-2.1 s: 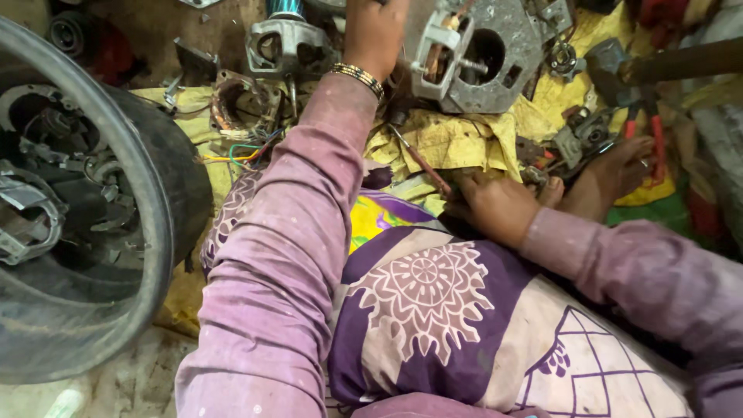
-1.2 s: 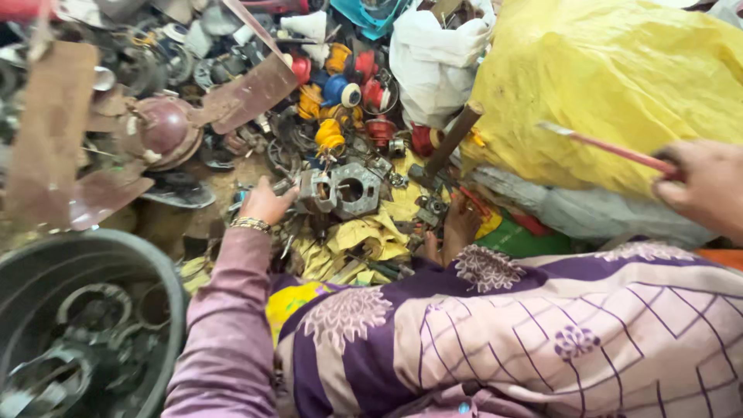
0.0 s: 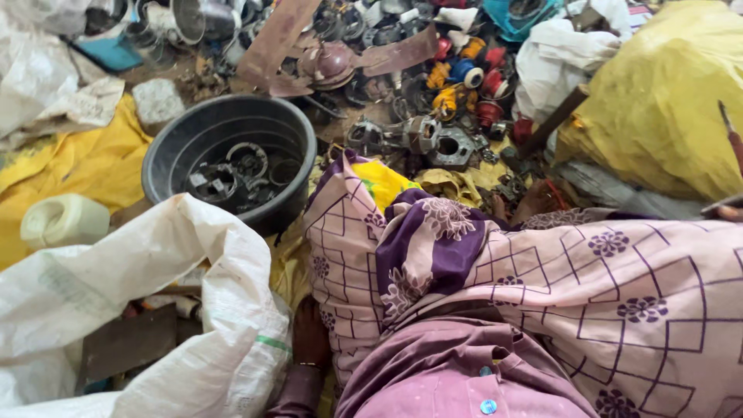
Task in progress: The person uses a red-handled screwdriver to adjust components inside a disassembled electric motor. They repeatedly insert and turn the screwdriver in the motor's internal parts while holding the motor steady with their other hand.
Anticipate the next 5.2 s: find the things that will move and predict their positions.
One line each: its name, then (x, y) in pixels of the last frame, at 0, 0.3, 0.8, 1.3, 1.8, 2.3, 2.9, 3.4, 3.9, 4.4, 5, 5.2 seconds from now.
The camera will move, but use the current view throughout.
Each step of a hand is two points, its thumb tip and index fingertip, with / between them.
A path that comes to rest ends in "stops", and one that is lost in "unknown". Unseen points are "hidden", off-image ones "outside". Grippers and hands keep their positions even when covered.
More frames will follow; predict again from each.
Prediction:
red-handled screwdriver: (735, 142) outside (742, 74) (577, 83) (536, 137) (508, 161) (539, 171) (514, 110) (529, 131) (561, 134) (531, 139) (524, 141)
left hand: (321, 318)/(317, 296) (323, 309)/(321, 291) (314, 307)/(313, 294) (304, 309)/(301, 302) (288, 295)/(286, 298) (309, 262)/(314, 256) (380, 62)/(377, 61) (469, 203)/(458, 198) (336, 38)/(344, 47) (222, 86)/(209, 86) (326, 222)/(325, 214) (324, 244)/(321, 235)
right hand: (657, 122)/(668, 112) (668, 122)/(682, 114) (671, 117)/(682, 118) (584, 117)/(604, 117) (508, 186)/(507, 180) (485, 193)/(480, 189) (502, 194)/(499, 189) (486, 131)/(486, 123) (499, 163)/(494, 154) (537, 137)/(517, 134) (443, 212)/(445, 215) (493, 167)/(491, 172)

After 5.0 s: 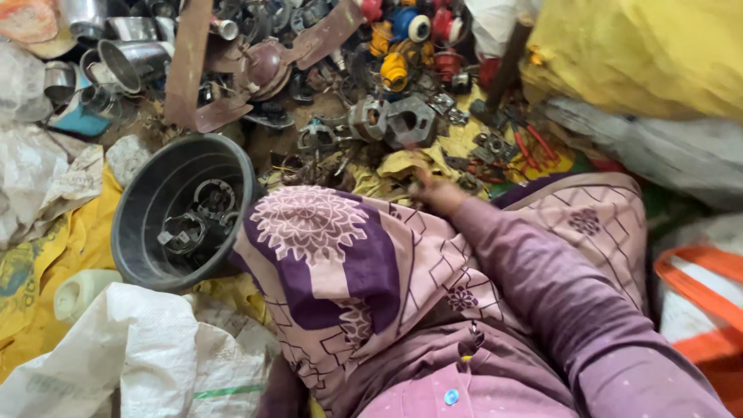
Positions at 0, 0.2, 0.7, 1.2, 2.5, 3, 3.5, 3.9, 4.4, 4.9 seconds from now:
red-handled screwdriver: (491, 87) (489, 85) (449, 137) (439, 138) (427, 125) (426, 130) (422, 131) (413, 141) stops
electric motor with copper windings: (369, 118) (369, 118) (369, 118) (369, 118) (377, 109) (379, 113) (379, 109) (381, 101) stops
left hand: (244, 263)/(243, 252) (243, 292)/(241, 279) (295, 32)/(296, 37) (324, 92)/(333, 101) (351, 71)/(369, 84) (354, 74)/(370, 89) (354, 77)/(362, 87) (363, 111)/(377, 98) (364, 113)/(378, 108) (374, 112)/(374, 105)
right hand: (415, 186)/(420, 187) (457, 126)/(457, 132) (453, 159)/(451, 139) (443, 155)/(441, 138) (429, 147)/(428, 128) (427, 151)/(425, 132) (424, 154)/(422, 137) (414, 159)/(413, 143) stops

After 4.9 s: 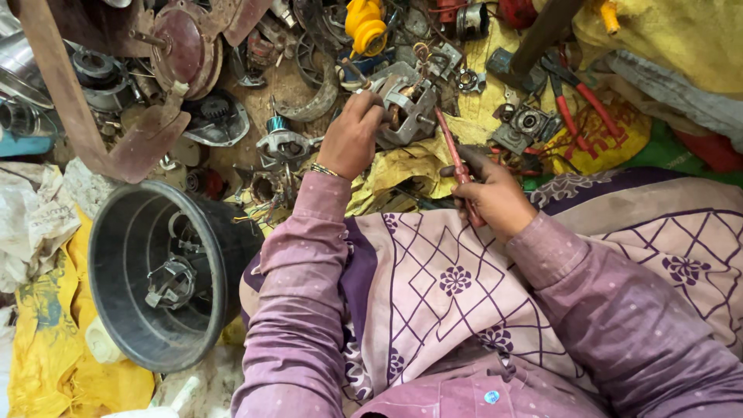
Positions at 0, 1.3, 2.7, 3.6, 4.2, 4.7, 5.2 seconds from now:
red-handled screwdriver: (452, 149) (439, 177) (443, 180) (434, 177) (440, 167) stops
electric motor with copper windings: (401, 106) (395, 118) (396, 121) (398, 119) (401, 107) (398, 111) (395, 109)
left hand: (386, 125)/(384, 117) (386, 76)/(382, 69) (391, 76)/(388, 77) (387, 75)/(384, 77) (386, 66)/(384, 73) (381, 67)/(384, 74) (379, 68)/(380, 74)
right hand: (456, 191)/(452, 150) (471, 221)/(468, 191) (481, 206)/(464, 200) (461, 206)/(463, 174) (470, 205)/(468, 176) (470, 207)/(470, 171) (464, 203)/(456, 180)

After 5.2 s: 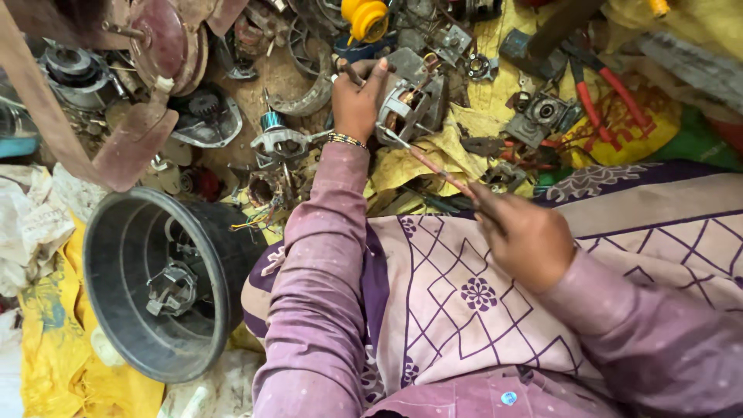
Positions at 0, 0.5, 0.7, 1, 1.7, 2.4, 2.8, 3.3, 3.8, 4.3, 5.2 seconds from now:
red-handled screwdriver: (450, 179) (450, 175) (458, 172) (452, 172) (449, 167) (448, 174) (450, 171) (449, 174) (450, 174) (452, 177) (465, 173)
right hand: (478, 212)/(470, 186) (484, 215)/(471, 189) (500, 200)/(497, 164) (495, 207)/(484, 184) (484, 206)/(482, 173) (481, 213)/(464, 182) (479, 213)/(471, 176) (484, 205)/(475, 175) (480, 210)/(480, 176) (488, 209)/(473, 182) (519, 177)/(496, 170)

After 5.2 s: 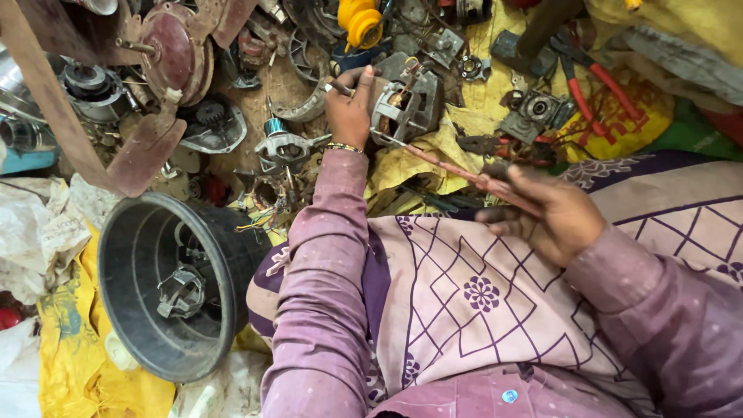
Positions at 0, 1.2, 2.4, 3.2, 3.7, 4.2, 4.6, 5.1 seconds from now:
red-handled screwdriver: (459, 173) (460, 179) (459, 170) (442, 168) (448, 166) (458, 163) (452, 173) (447, 181)
right hand: (512, 175)/(490, 169) (505, 212)/(496, 187) (500, 198)/(488, 180) (485, 201)/(476, 168) (486, 198)/(485, 165) (493, 197)/(490, 165) (486, 198)/(478, 181) (480, 202)/(472, 178)

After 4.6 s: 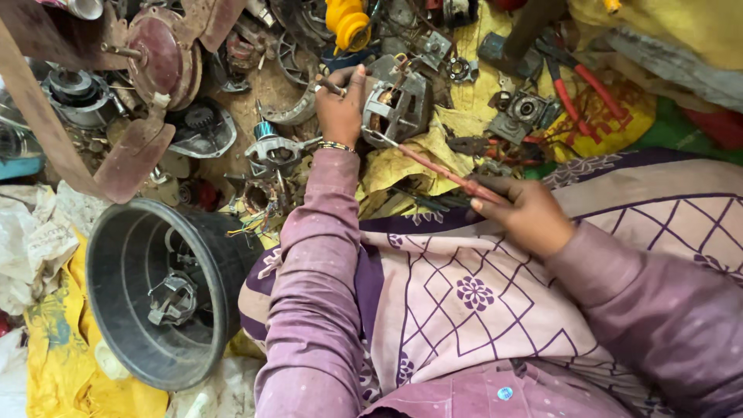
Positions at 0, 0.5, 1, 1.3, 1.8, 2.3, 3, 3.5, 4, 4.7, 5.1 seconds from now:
red-handled screwdriver: (443, 173) (438, 181) (476, 132) (465, 158) (469, 164) (459, 169) (456, 179) (454, 178) (474, 170) (452, 172) (450, 178)
electric motor with copper windings: (385, 107) (386, 108) (390, 106) (395, 90) (395, 97) (392, 98) (392, 98) (387, 96) (384, 100) (391, 110) (392, 108)
short dark metal rod: (330, 86) (330, 87) (336, 117) (365, 107) (368, 96) (369, 101) (375, 100) (377, 99) (327, 68) (338, 83) (338, 79)
left hand: (361, 70)/(360, 71) (361, 70)/(360, 72) (350, 121)/(346, 111) (376, 123)/(383, 98) (376, 112)/(386, 96) (377, 113)/(385, 101) (381, 108)/(384, 98) (386, 103)/(379, 94) (341, 59)/(329, 51) (384, 70)/(374, 66) (384, 67)/(377, 68)
right hand: (477, 197)/(469, 180) (471, 201)/(463, 177) (512, 177)/(511, 156) (489, 188)/(498, 166) (486, 193)/(495, 176) (482, 198)/(491, 178) (480, 206)/(484, 182) (479, 208)/(485, 184) (504, 200)/(507, 179) (493, 199)/(486, 187) (499, 186)/(490, 211)

